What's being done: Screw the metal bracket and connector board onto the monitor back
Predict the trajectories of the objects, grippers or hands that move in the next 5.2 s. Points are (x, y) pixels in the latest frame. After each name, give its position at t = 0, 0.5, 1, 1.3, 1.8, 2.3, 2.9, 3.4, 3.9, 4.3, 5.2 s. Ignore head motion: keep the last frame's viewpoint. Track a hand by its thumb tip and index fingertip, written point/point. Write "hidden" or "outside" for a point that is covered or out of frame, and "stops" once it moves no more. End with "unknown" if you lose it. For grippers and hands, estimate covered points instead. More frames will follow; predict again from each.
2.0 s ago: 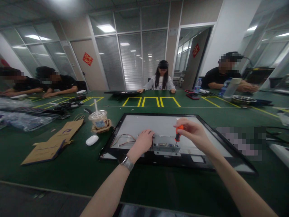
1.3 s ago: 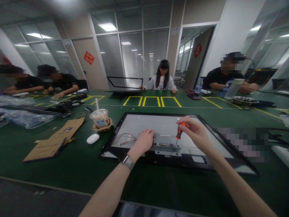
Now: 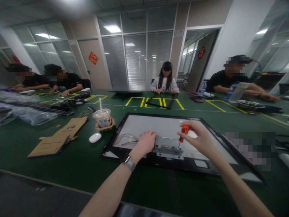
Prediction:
orange and black screwdriver: (182, 137) (183, 137) (181, 137) (182, 137) (181, 137) (179, 137) (176, 135) (171, 137) (168, 137) stops
right hand: (178, 132)/(180, 128) (181, 129)/(180, 128) (183, 128)/(178, 125) (180, 129)/(178, 125) (182, 128)/(179, 126) (180, 133)/(174, 124) (179, 130)/(180, 120) (173, 133)/(174, 125) (171, 136)/(166, 126) (171, 129)/(166, 125) (171, 128)/(165, 124)

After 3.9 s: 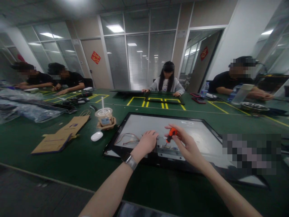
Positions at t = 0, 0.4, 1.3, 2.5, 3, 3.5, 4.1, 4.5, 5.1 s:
right hand: (173, 136)/(168, 127) (173, 130)/(168, 126) (173, 129)/(167, 125) (173, 132)/(170, 127) (178, 130)/(171, 128) (177, 131)/(172, 129) (177, 127)/(171, 127) (172, 131)/(170, 132) (176, 132)/(169, 129)

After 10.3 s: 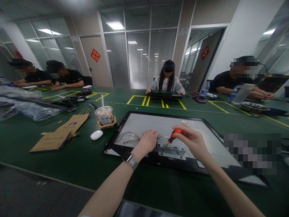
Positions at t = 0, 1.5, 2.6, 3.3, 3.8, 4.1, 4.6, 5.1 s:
right hand: (174, 133)/(171, 129) (177, 132)/(172, 128) (178, 131)/(172, 127) (177, 133)/(175, 133) (181, 129)/(176, 131) stops

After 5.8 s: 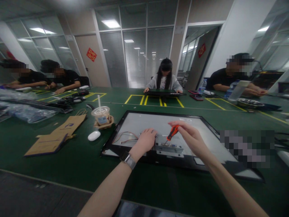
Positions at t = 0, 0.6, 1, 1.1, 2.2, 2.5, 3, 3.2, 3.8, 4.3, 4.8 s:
orange and black screwdriver: (171, 135) (170, 135) (170, 134) (170, 134) (185, 132) (182, 134) stops
right hand: (177, 127)/(171, 126) (176, 129)/(170, 126) (176, 128)/(171, 122) (176, 128)/(171, 124) (184, 123)/(186, 117) (183, 124)/(184, 119) (181, 124)/(181, 120) (180, 125)/(181, 120) (184, 124)/(178, 120) (188, 120)/(181, 122) (180, 125)/(180, 126)

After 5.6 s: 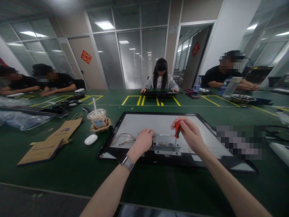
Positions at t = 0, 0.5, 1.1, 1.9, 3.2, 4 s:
right hand: (180, 122)/(174, 123) (179, 122)/(174, 123) (179, 122)/(174, 124) (175, 126)/(172, 126) (177, 123)/(171, 121) (180, 121)/(175, 121)

